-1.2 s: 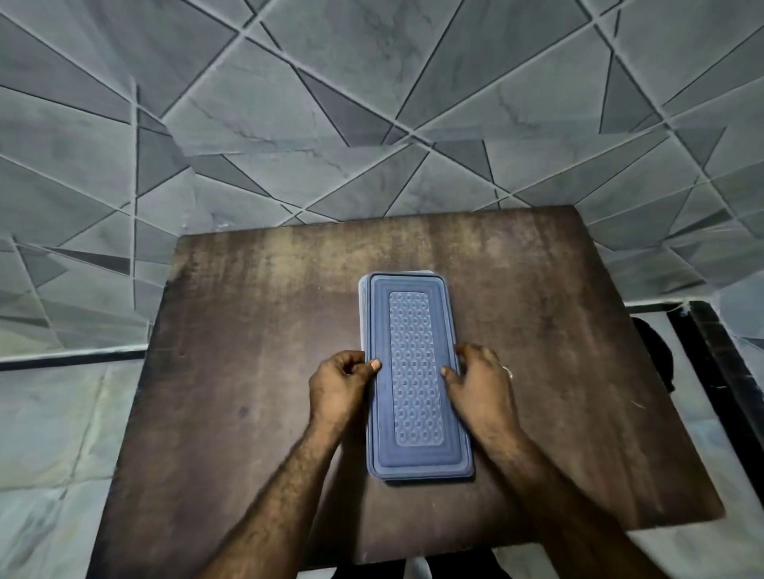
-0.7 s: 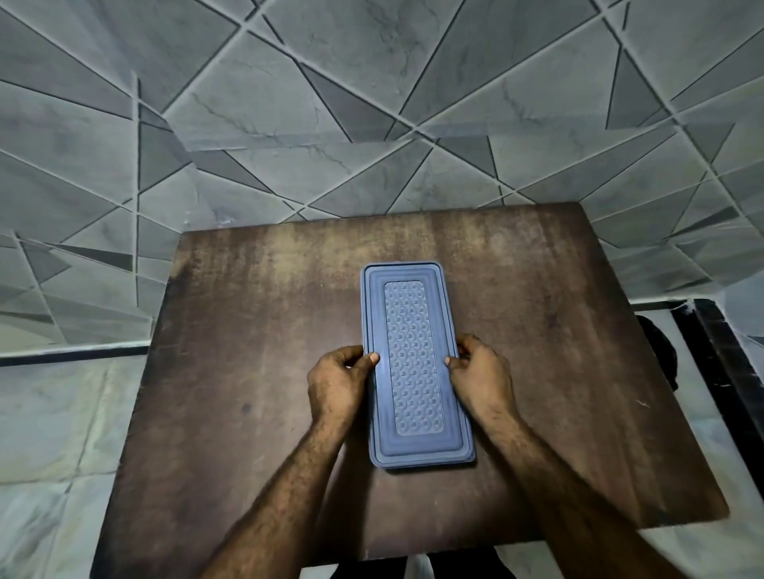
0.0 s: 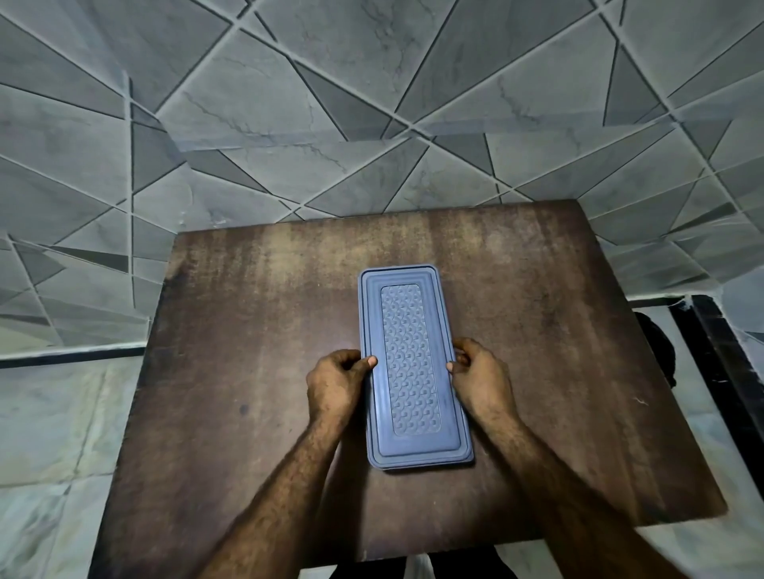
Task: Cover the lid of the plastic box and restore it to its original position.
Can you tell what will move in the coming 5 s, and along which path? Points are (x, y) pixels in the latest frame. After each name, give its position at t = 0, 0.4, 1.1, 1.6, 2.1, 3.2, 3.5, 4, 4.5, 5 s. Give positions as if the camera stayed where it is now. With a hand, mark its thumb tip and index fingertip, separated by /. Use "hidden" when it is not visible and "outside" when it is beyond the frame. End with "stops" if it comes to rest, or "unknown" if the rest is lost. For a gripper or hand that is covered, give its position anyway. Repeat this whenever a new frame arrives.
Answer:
left hand: (374, 355)/(366, 354) (376, 385)/(368, 387) (388, 466)/(369, 439) (387, 469)/(366, 445) (371, 352)/(368, 360) (365, 277)/(370, 284) (364, 279)/(364, 281) (369, 352)/(369, 351) (373, 366)/(367, 370) (374, 408)/(365, 407)
right hand: (453, 364)/(452, 342) (448, 378)/(452, 380) (459, 459)/(464, 435) (456, 456)/(466, 435) (451, 357)/(458, 360) (430, 272)/(436, 281) (429, 270)/(441, 287) (442, 343)/(447, 348) (446, 358)/(451, 365) (452, 397)/(455, 401)

